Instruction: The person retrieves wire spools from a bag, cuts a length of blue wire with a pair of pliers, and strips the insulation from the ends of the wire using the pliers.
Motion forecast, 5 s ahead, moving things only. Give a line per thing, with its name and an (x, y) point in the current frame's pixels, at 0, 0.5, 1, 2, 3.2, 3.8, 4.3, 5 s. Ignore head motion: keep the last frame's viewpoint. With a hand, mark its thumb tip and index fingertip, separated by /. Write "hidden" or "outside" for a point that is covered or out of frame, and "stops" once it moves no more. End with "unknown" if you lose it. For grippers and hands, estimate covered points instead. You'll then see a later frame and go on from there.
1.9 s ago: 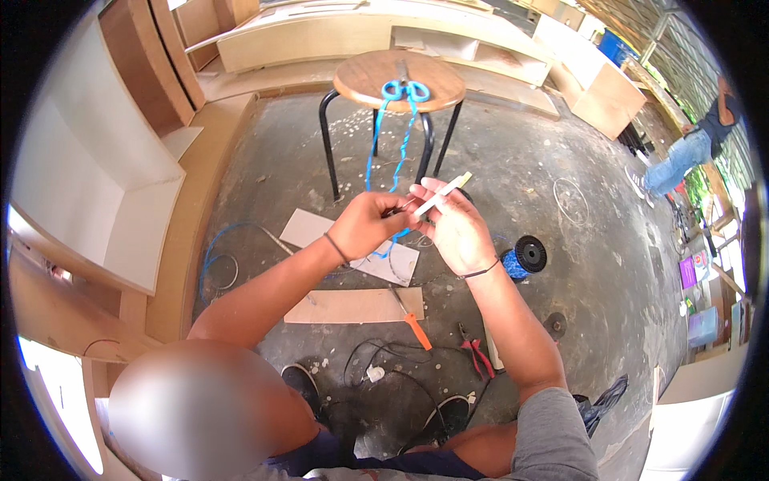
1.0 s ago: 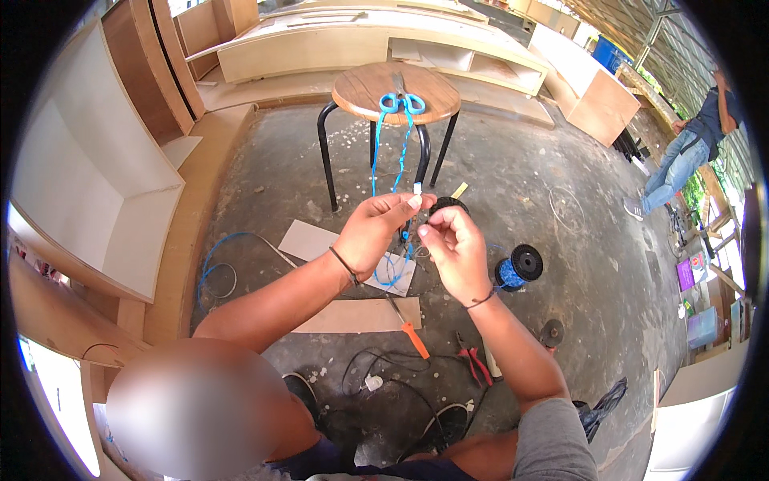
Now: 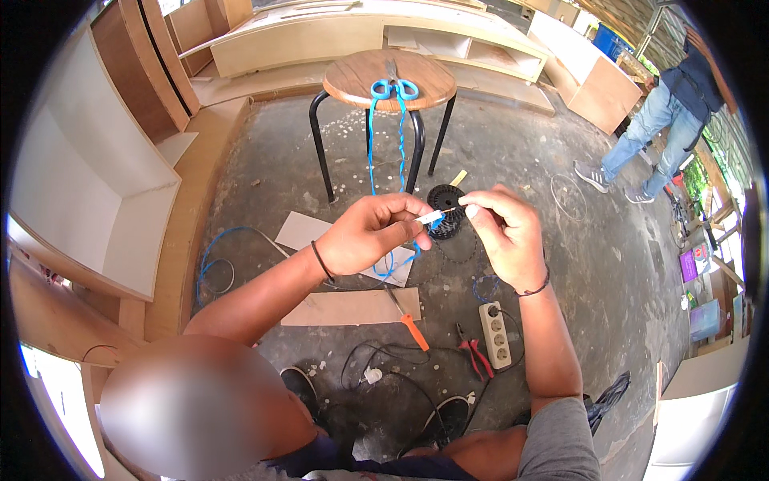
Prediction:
white LED strip with blue backing: (428, 219) (419, 221) (417, 221) (441, 220) (437, 67) outside outside outside
short piece of thin wire: (453, 208) (450, 212) (449, 213) (451, 213) (530, 151) (545, 248) (513, 241) (469, 214)
left hand: (419, 228)/(435, 221) (418, 236)/(434, 224) (420, 238)/(434, 226) (416, 240)/(428, 228) (437, 95)/(447, 89) (362, 113)/(333, 62) (472, 193)/(481, 157) (462, 223)/(467, 222)
right hand: (474, 209)/(469, 200) (469, 211)/(465, 205) (462, 214)/(458, 207) (469, 215)/(465, 212) (537, 162)/(532, 154) (547, 204)/(548, 194) (509, 197)/(516, 183) (488, 222)/(486, 213)

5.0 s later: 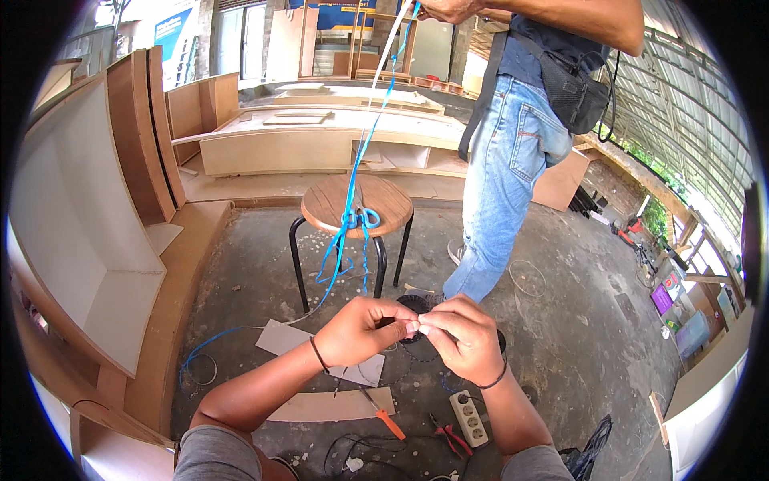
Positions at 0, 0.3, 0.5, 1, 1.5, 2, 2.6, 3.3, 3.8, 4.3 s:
white LED strip with blue backing: (362, 138) (362, 138) (362, 138) (362, 138) (362, 138) (381, 198) (346, 212) stops
short piece of thin wire: (417, 321) (420, 324) (414, 320) (415, 323) (422, 324) (429, 359) hidden hidden hidden hidden
left hand: (412, 328)/(417, 327) (410, 330)/(414, 322) (403, 323)/(408, 319) (406, 327)/(410, 323) (413, 330)/(416, 327) (395, 212)/(398, 206) (429, 245)/(426, 224) (431, 249)/(428, 219) (423, 245)/(423, 215) (414, 240)/(416, 211)
right hand: (431, 325)/(428, 319) (424, 334)/(424, 323) (422, 323)/(425, 317) (418, 330)/(425, 327) (424, 334)/(427, 334) (450, 356)/(453, 356) (458, 440)/(463, 439) (460, 441)/(463, 440) (454, 439)/(458, 439) (450, 440)/(454, 439)

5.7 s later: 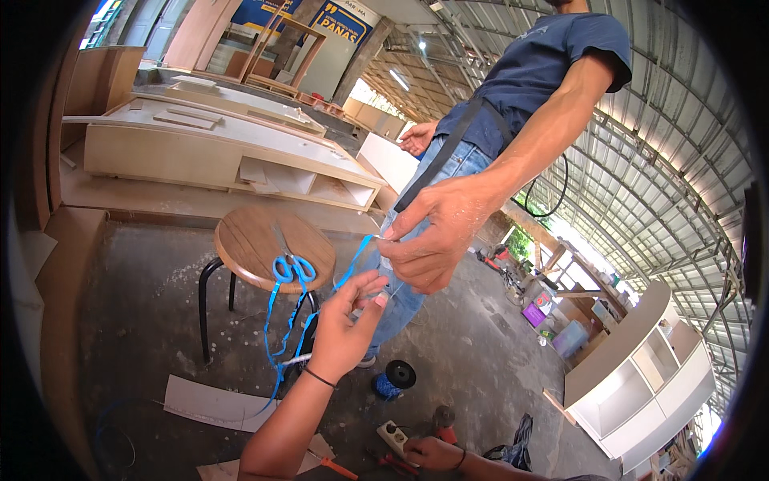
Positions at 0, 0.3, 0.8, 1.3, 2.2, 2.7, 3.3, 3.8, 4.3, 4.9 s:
white LED strip with blue backing: (379, 295) (387, 275) (394, 285) (388, 283) (393, 277) (385, 278) (378, 273) (365, 264) (374, 269) (380, 290)
left hand: (381, 299)/(376, 275) (381, 297)/(377, 272) (387, 301)/(387, 282) (381, 296)/(384, 287) (377, 295)/(382, 290) (367, 294)/(372, 286) (365, 290)/(365, 282) (353, 288)/(353, 281) (360, 296)/(360, 283) (363, 296)/(360, 292)
right hand: (405, 456)/(407, 456) (404, 451)/(407, 450) (402, 452)/(407, 451) (401, 453)/(406, 451) (401, 452)/(405, 449) (400, 450)/(402, 448) (400, 452)/(399, 448) (398, 453)/(397, 449) (404, 456)/(401, 452) (383, 399)/(376, 397)

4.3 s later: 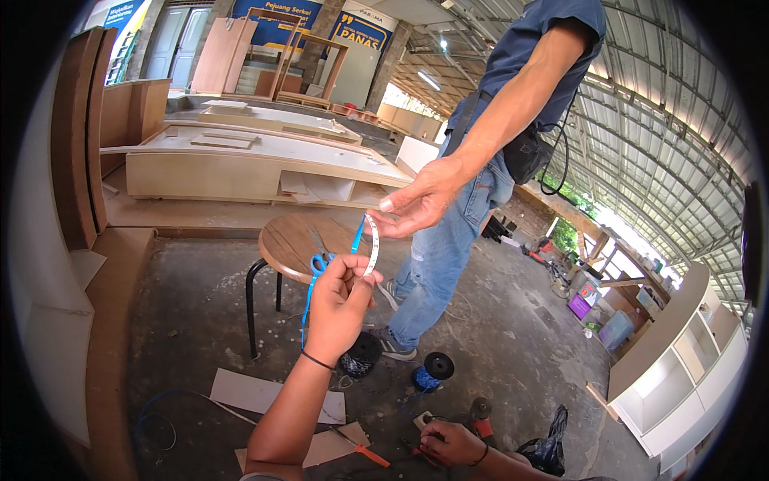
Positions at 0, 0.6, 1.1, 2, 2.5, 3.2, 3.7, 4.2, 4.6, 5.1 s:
white LED strip with blue backing: (374, 250) (383, 259) (417, 256) (393, 264) (368, 254) (371, 245) (380, 302) (397, 333) (406, 355) (412, 367)
short piece of thin wire: hidden hidden (402, 375) (418, 380) (409, 382) (412, 388) (414, 387) (422, 381) (434, 354) (432, 365)
left hand: (369, 276)/(369, 266) (372, 277)/(370, 274) (412, 279)/(409, 282) (385, 284)/(389, 286) (361, 278)/(364, 277) (378, 223)/(380, 235) (374, 314)/(380, 300) (393, 344)/(398, 333) (403, 364)/(408, 354) (408, 376)/(414, 366)
right hand: (425, 439)/(424, 436) (401, 378)/(396, 376) (410, 382)/(408, 376) (417, 382)/(417, 378) (411, 384)/(411, 380) (414, 389)/(413, 385) (419, 387)/(420, 383) (428, 381)/(425, 377) (442, 349)/(447, 321) (437, 364)/(439, 346)

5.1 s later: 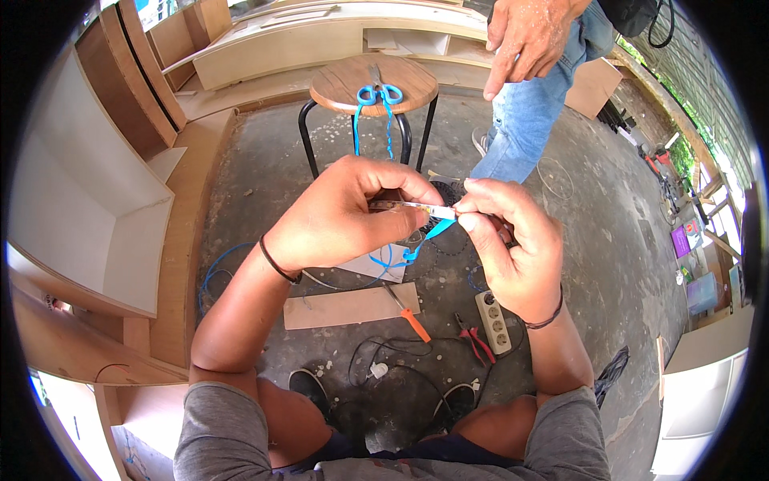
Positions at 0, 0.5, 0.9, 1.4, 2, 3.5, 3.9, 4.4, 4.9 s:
white LED strip with blue backing: (430, 210) (430, 213) (431, 197) (433, 195) (435, 195) (437, 199) (436, 201) (450, 191) (414, 154)
short piece of thin wire: (461, 214) (458, 216) (468, 204) (468, 202) (469, 204) (470, 206) (473, 283) (484, 299) (522, 266)
left hand: (422, 221)/(436, 210) (423, 223)/(437, 212) (430, 216)/(444, 197) (428, 213)/(445, 191) (428, 214)/(447, 192) (430, 215)/(443, 197) (434, 218)/(449, 201) (440, 210)/(446, 200) (415, 172)/(420, 174)
right hand: (471, 217)/(473, 187) (470, 220)/(471, 195) (486, 211)/(483, 195) (488, 211)/(482, 195) (490, 217)/(481, 203) (489, 215)/(484, 203) (471, 224)/(472, 208) (503, 214)/(500, 183) (567, 191)/(546, 168)

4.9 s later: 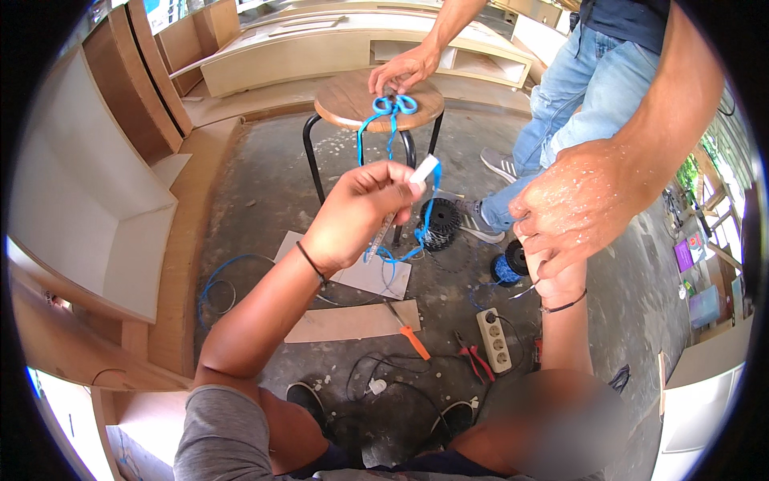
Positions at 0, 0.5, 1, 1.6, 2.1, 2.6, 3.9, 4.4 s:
white LED strip with blue backing: (418, 176) (391, 179) (385, 174) (384, 162) (387, 167) (390, 163) (375, 158) (370, 163)
short piece of thin wire: (524, 290) (556, 261) hidden hidden hidden hidden hidden hidden
left hand: (419, 194)/(423, 197) (391, 158)/(410, 164) (387, 154)/(404, 156) (384, 154)/(404, 149) (380, 145)/(392, 142) (384, 144)/(391, 143) (376, 137)/(376, 137) (373, 139)/(371, 139)
right hand: (572, 214)/(552, 190) (582, 210)/(561, 181) (585, 202)/(559, 180) (575, 208)/(555, 186) (568, 213)/(555, 192) (566, 213)/(551, 193) (538, 226)/(537, 200) (529, 232)/(532, 205)

